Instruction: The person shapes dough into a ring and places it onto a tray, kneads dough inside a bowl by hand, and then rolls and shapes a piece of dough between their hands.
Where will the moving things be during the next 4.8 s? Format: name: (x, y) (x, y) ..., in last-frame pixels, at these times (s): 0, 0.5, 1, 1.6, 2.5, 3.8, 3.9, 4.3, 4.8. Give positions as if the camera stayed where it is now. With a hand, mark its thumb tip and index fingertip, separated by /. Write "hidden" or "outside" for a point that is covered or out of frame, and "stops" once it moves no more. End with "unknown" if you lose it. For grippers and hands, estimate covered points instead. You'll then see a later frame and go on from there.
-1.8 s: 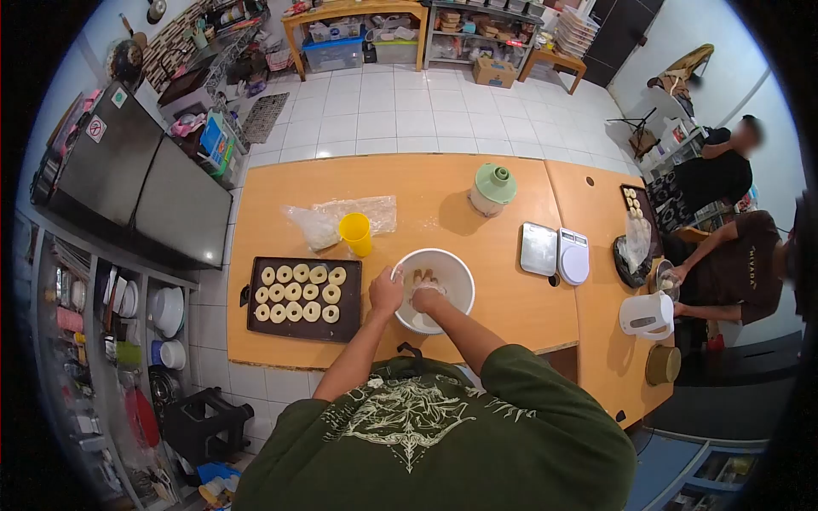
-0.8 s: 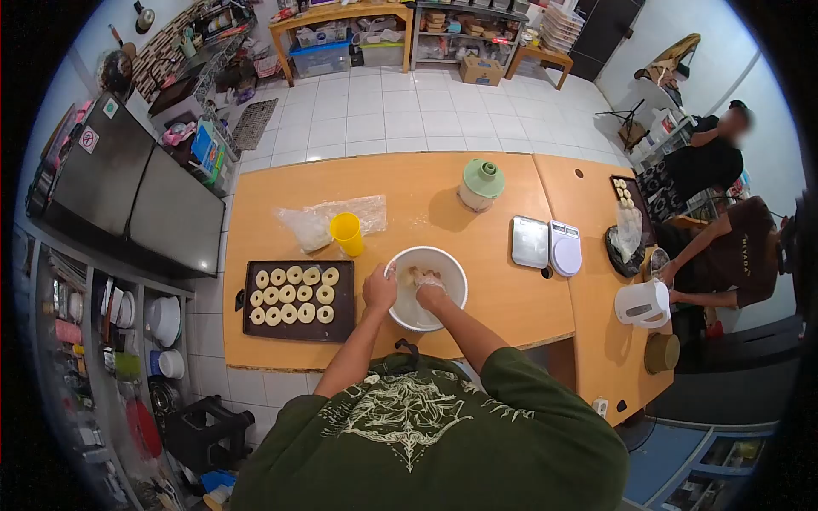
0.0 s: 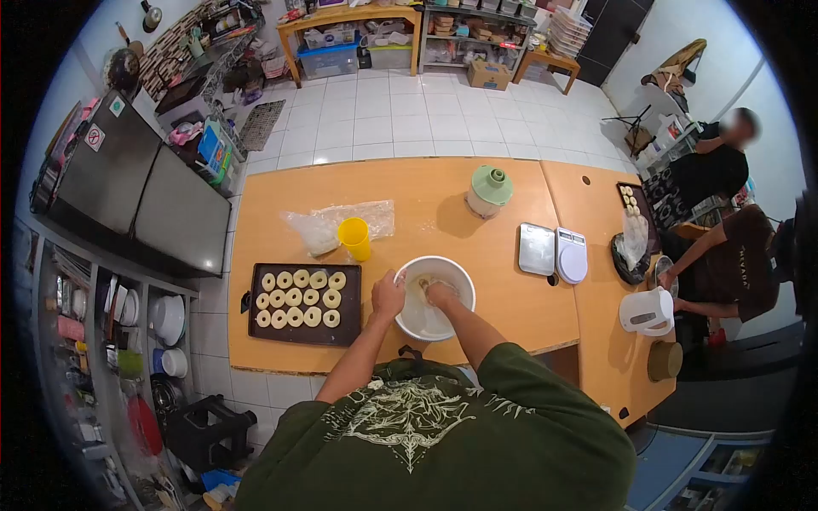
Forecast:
right hand: (423, 287)/(429, 287) (418, 285)/(443, 273) (416, 310)/(416, 284) (412, 286)/(417, 273) (422, 302)/(420, 277) (408, 294)/(411, 286) (407, 292)/(409, 285) (408, 288)/(410, 286) (423, 288)/(431, 284)

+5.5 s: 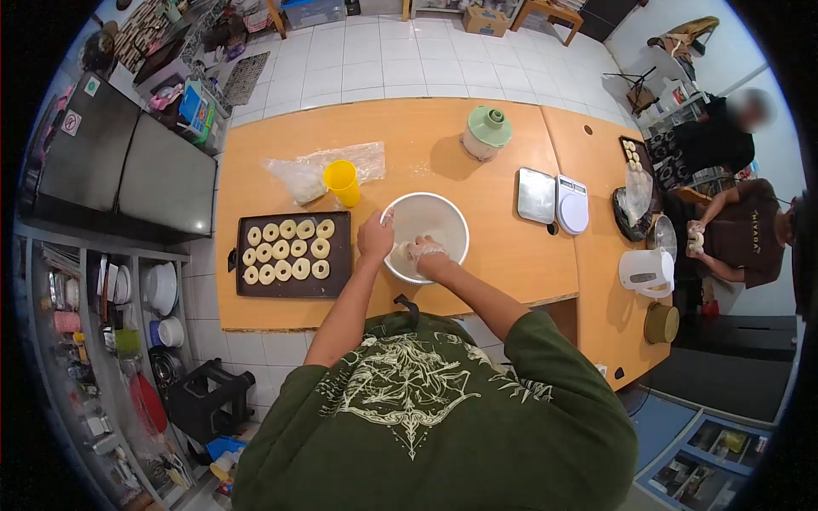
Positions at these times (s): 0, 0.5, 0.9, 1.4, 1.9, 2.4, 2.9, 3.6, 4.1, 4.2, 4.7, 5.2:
lump of pale dough: (409, 250) (415, 226) (419, 226) (411, 242) (422, 247) (420, 228) (416, 234) (414, 266) (419, 237) (416, 233) (418, 230) (408, 246)
right hand: (412, 258)/(412, 249) (405, 228)/(413, 217) (405, 221)/(417, 214) (405, 244)/(406, 222) (414, 246)/(419, 235) (407, 226)/(411, 221) (406, 215)/(414, 212) (407, 267)/(414, 256) (407, 232)/(410, 232) (405, 230)/(408, 229) (406, 227)/(410, 220) (408, 253)/(411, 245)

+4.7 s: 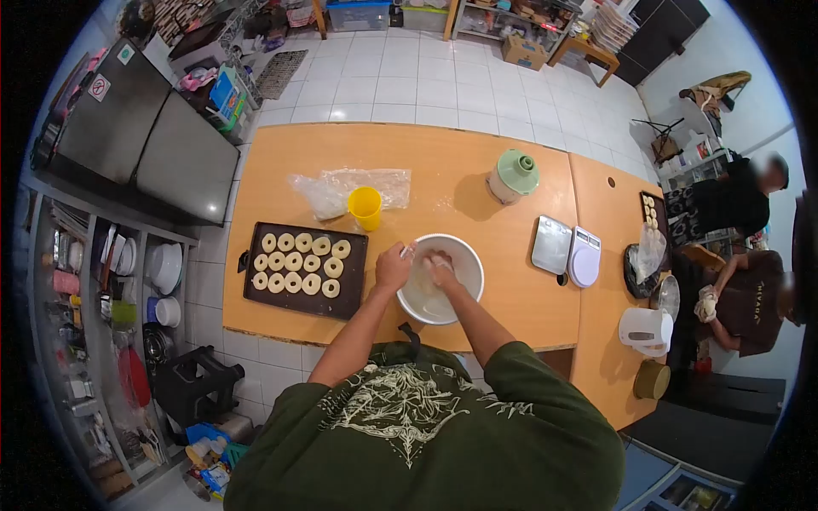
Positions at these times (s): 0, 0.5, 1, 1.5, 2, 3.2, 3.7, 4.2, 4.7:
lump of pale dough: (432, 264) (421, 282) (414, 287) (418, 279) (420, 274) (418, 285) (421, 293) (418, 293) (417, 281)
right hand: (421, 260)/(425, 252) (420, 288)/(424, 280) (411, 286)/(414, 283) (422, 271)/(425, 272) (418, 278)/(416, 270) (427, 269)/(426, 259) (430, 292)/(424, 286) (417, 293)/(427, 291) (423, 260)/(417, 270)

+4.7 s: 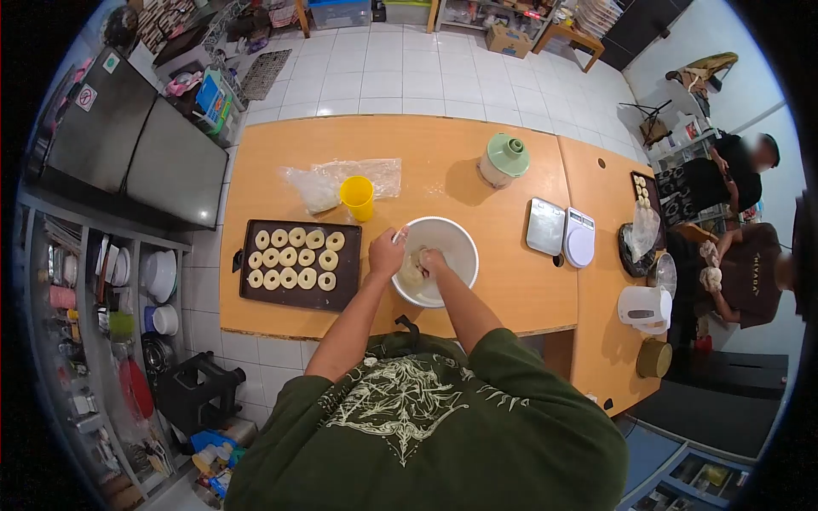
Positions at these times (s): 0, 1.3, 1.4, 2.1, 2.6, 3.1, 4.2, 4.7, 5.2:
right hand: (418, 247)/(412, 258) (403, 279)/(412, 277) (400, 269)/(408, 269) (414, 274)/(415, 268) (410, 251)/(415, 253) (419, 247)/(420, 250) (417, 260)/(422, 256) (413, 258)/(424, 259) (422, 263)/(426, 255)

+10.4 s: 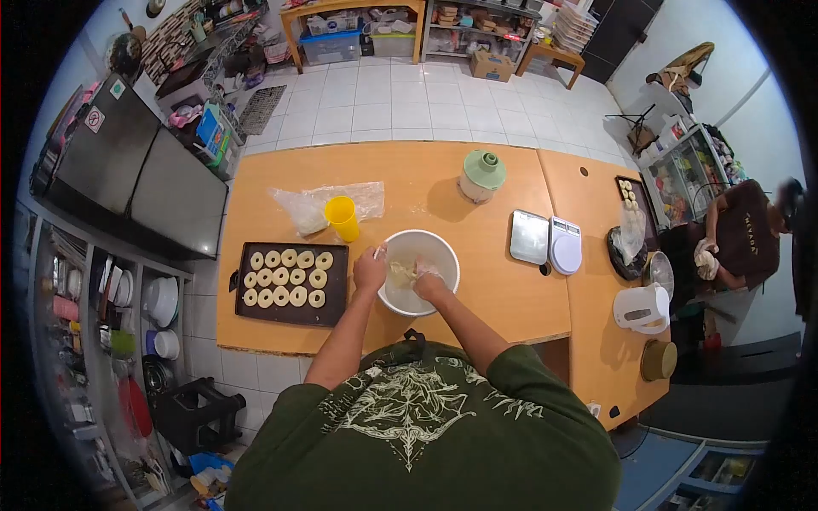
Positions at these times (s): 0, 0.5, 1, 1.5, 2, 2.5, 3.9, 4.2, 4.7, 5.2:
lump of pale dough: (403, 272) (402, 273) (406, 277) (409, 277) (407, 278) (407, 278) (421, 247) (426, 252) (429, 268) hidden
left hand: (385, 242)/(377, 254) (385, 242)/(378, 254) (384, 242)/(377, 254) (386, 242)/(378, 255) (385, 242)/(376, 255) (385, 242)/(376, 255) (396, 225)/(424, 210) (399, 225)/(423, 204) (407, 237)/(425, 213) (391, 222)/(413, 201)
right hand: (414, 279)/(415, 267) (410, 273)/(415, 274) (406, 285)/(414, 282) (421, 293)/(408, 282) (420, 291)/(415, 279) (417, 287)/(417, 284) (425, 226)/(430, 209) (428, 229)/(434, 202) (460, 221)/(447, 193) (430, 246)/(423, 207)

